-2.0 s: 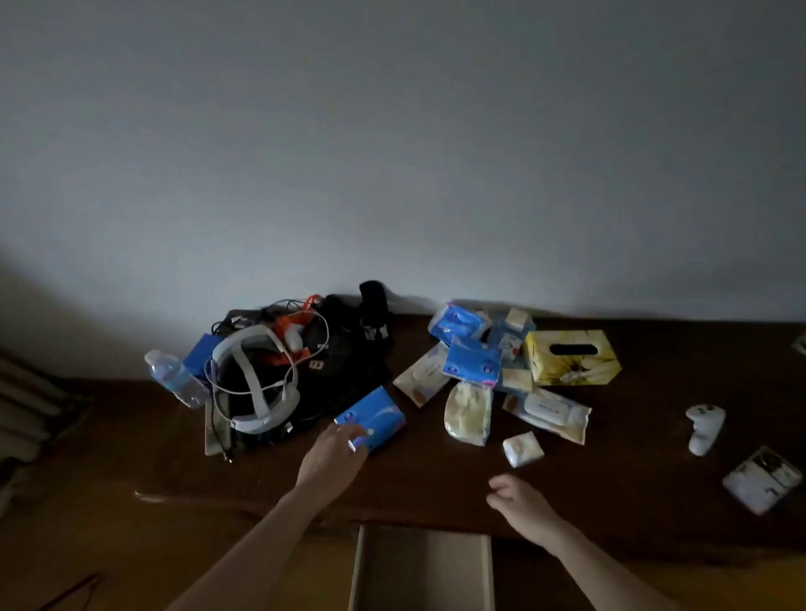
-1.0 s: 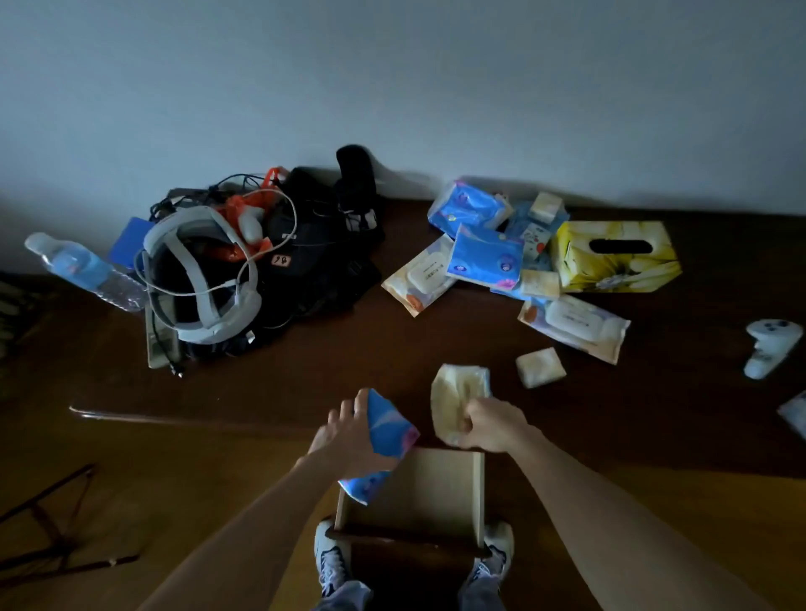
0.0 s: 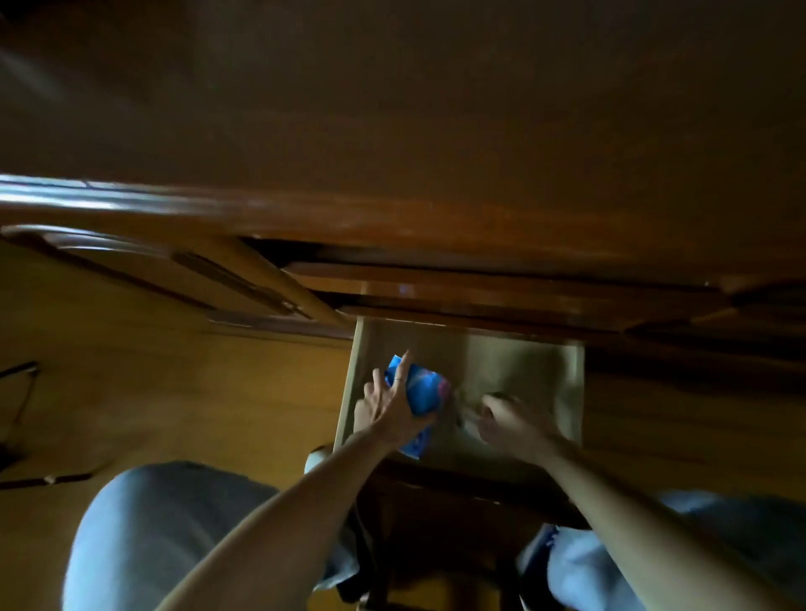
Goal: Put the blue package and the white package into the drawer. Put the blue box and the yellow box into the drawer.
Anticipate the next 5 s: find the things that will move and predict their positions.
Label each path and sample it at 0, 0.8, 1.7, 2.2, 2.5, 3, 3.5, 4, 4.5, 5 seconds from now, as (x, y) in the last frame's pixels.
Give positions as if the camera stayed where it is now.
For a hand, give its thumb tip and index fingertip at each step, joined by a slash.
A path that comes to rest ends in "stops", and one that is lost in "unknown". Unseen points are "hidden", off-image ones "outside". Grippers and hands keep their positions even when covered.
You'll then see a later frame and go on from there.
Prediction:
blue soft tissue pack: (414, 401) (406, 446) (389, 434) (385, 438) (388, 441) (387, 439) (370, 584) stops
cream soft pack with blue edge: (476, 418) (487, 461) (481, 445) (473, 445) (499, 449) (523, 455) (527, 569) stops
left hand: (441, 413)/(405, 353) (429, 437)/(398, 387) (407, 433)/(381, 388) (402, 443)/(393, 394) (403, 443)/(393, 394) (407, 442)/(392, 389) (429, 383)/(425, 339) outside outside outside
right hand: (458, 413)/(482, 429) (470, 477)/(480, 459) (476, 430)/(487, 395) (488, 428)/(480, 415) (527, 436)/(523, 416) (504, 454)/(492, 441) (633, 398)/(591, 396) outside outside outside

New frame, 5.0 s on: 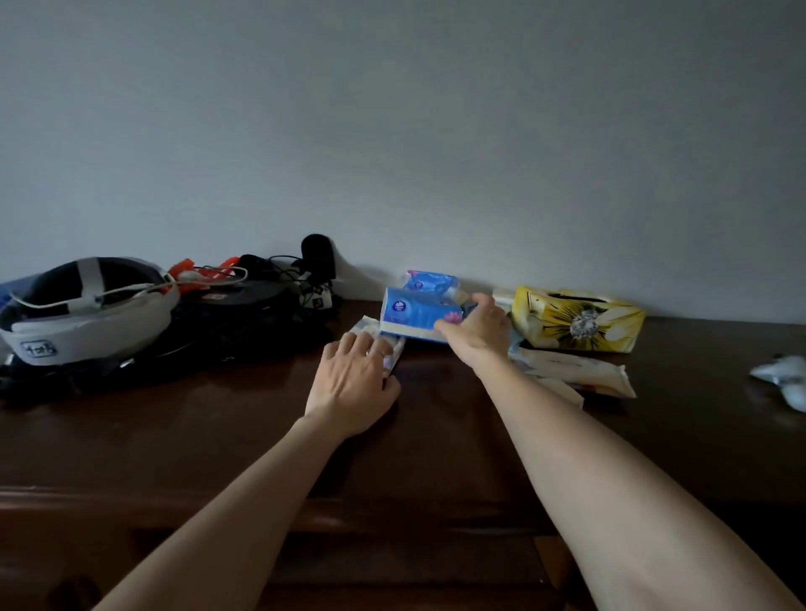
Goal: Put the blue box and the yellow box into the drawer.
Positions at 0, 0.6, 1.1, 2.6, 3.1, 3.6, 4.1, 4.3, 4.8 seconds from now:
blue soft tissue pack: (422, 314) (404, 314) (446, 303) (349, 495) outside outside outside outside outside
yellow floral tissue box: (578, 320) (578, 320) (578, 320) (494, 399) outside outside outside stops
flat white wet wipes pack: (375, 343) (368, 351) (353, 354) (353, 354) (353, 354) hidden hidden hidden hidden
left hand: (394, 375)/(386, 351) (360, 325)/(344, 319) (444, 283)/(418, 288) (339, 509)/(369, 472) outside outside outside outside outside
right hand: (438, 321)/(473, 304) (384, 318)/(428, 291) (486, 322)/(515, 252) (467, 536)/(550, 415) outside outside outside outside outside

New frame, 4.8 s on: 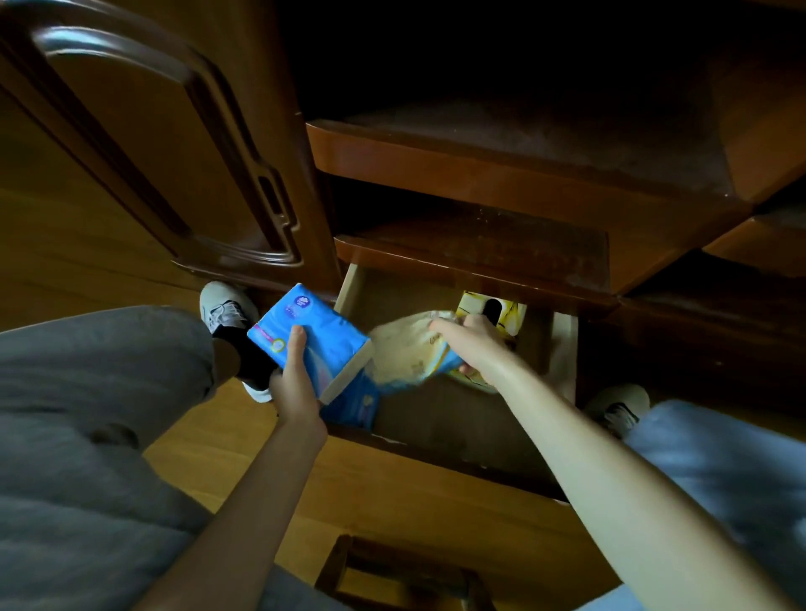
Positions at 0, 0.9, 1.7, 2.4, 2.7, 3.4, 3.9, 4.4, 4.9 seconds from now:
cream soft pack with blue edge: (411, 349) (406, 297) stops
blue soft tissue pack: (311, 343) (365, 355) (412, 397) (406, 403) stops
yellow floral tissue box: (489, 330) (500, 346) (522, 377) (490, 359) (510, 347) (499, 422) (500, 427) (496, 427) (491, 425)
left hand: (303, 332)/(308, 338) (363, 341)/(352, 345) (427, 388)/(424, 352) (438, 411)/(416, 358) (442, 404)/(414, 360) (446, 364)/(449, 358) (459, 378)/(438, 369) (459, 434)/(441, 372) (455, 434)/(445, 368)
right hand: (430, 321)/(442, 340) (464, 361)/(496, 332) (485, 395)/(520, 355) (483, 405)/(483, 363) (527, 378)/(499, 349) (483, 450)/(483, 420) (482, 392)/(484, 385) (482, 374)/(496, 396) (472, 382)/(489, 395)

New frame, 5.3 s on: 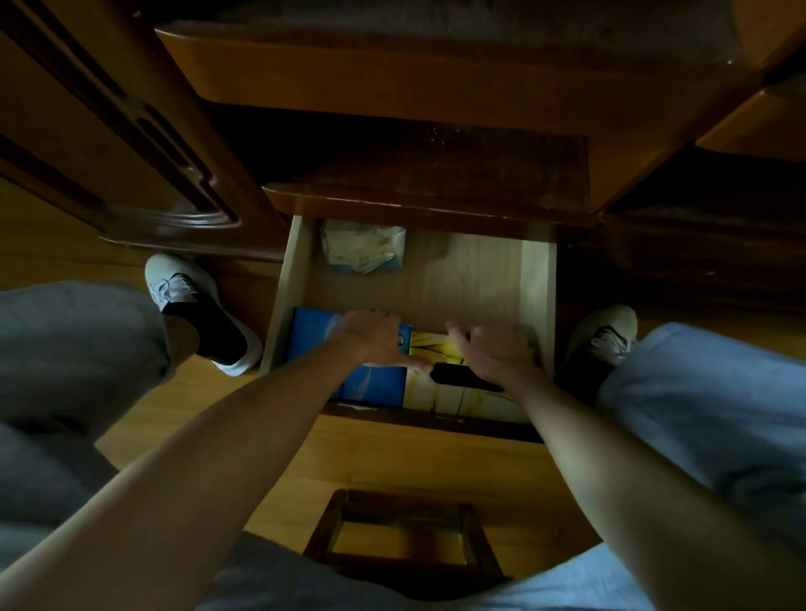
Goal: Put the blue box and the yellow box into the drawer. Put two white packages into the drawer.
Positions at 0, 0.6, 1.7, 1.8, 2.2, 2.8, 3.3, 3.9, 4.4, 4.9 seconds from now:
cream soft pack with blue edge: (363, 247) (363, 247) (458, 299) (480, 310) (482, 313) hidden hidden hidden (487, 310) (487, 310)
left hand: (434, 370)/(390, 331) (395, 349)/(354, 325) (385, 334)/(370, 309) (401, 334)/(387, 305) (421, 354)/(415, 321) unknown
right hand: (447, 323)/(479, 363) (455, 325)/(463, 349) (490, 308)/(488, 302) (504, 319)/(505, 314) (513, 336)/(515, 334) unknown

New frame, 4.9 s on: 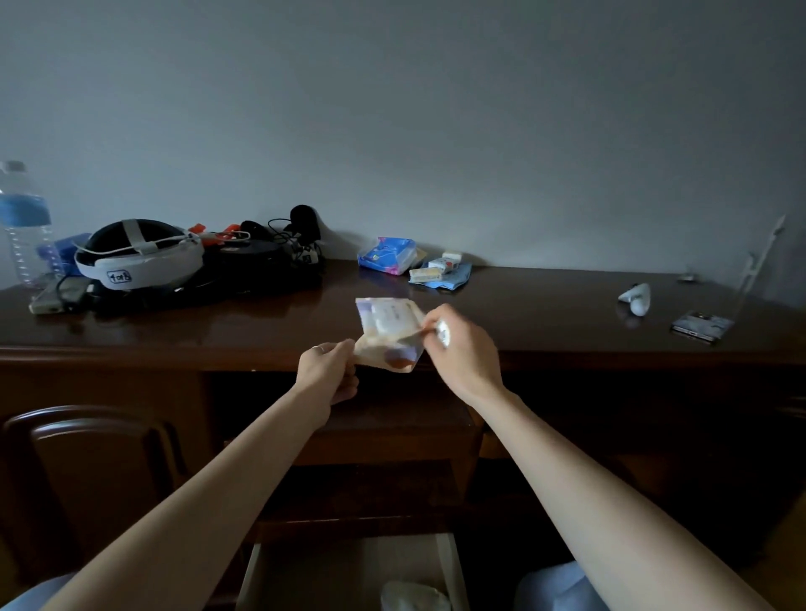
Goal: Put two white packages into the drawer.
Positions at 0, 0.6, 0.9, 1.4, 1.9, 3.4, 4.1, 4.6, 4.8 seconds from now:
cream soft pack with blue edge: (414, 597) (414, 597) (414, 597) (414, 597) (414, 597) (414, 597) (412, 607) (348, 577) (336, 573)
flat white wet wipes pack: (385, 354) (402, 408) (399, 531) outside (302, 609) outside hidden hidden hidden
flat white wet wipes pack: (390, 321) (396, 355) (389, 471) (338, 599) (308, 586) (311, 601) (319, 595) stops
small white tissue packet: (442, 333) (439, 411) (437, 451) (384, 585) hidden outside outside outside (416, 608)
left hand: (351, 343)/(353, 349) (380, 398)/(386, 403) (381, 501)/(389, 491) (344, 581)/(344, 606) (308, 578)/(302, 585) (338, 608)/(321, 582) outside (309, 581)/(307, 591) (297, 585)/(297, 594)
right hand: (427, 332)/(426, 327) (429, 337)/(441, 346) (398, 451)/(408, 462) (353, 598)/outside outside/(395, 609) outside outside outside/(413, 607) outside/(410, 598)

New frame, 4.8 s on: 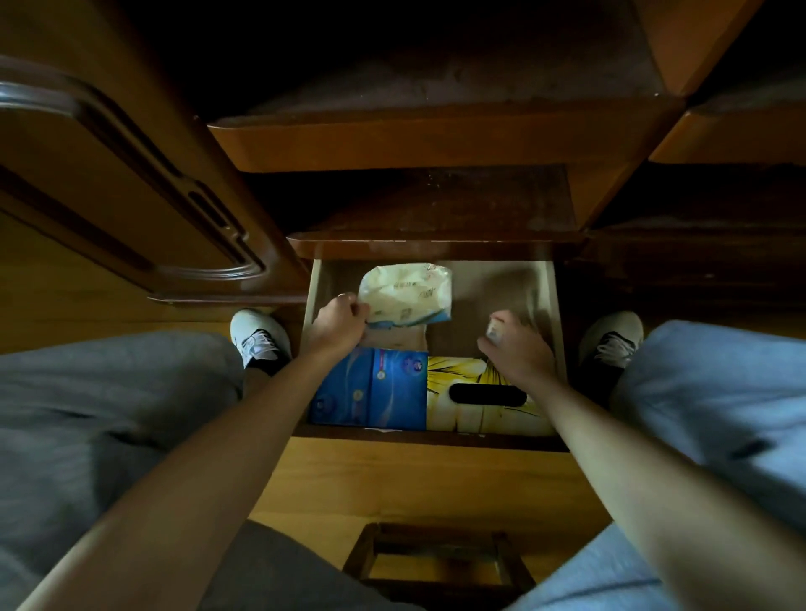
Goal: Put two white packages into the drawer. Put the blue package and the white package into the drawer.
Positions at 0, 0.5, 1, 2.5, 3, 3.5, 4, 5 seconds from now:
cream soft pack with blue edge: (405, 295) (456, 296) (469, 320) (466, 321) (466, 320) (472, 331) hidden hidden
small white tissue packet: (496, 330) (505, 326) (512, 316) (509, 338) (516, 344) (528, 354) hidden hidden
left hand: (364, 301)/(365, 307) (438, 317)/(439, 329) (452, 327)/(445, 320) (452, 347)/(450, 330) (443, 348)/(461, 340) (479, 229)/(498, 223) outside outside
right hand: (480, 339)/(490, 320) (510, 323)/(507, 305) (513, 333)/(504, 315) (513, 326)/(517, 327) (522, 344)/(531, 348) (557, 280)/(541, 277) outside outside

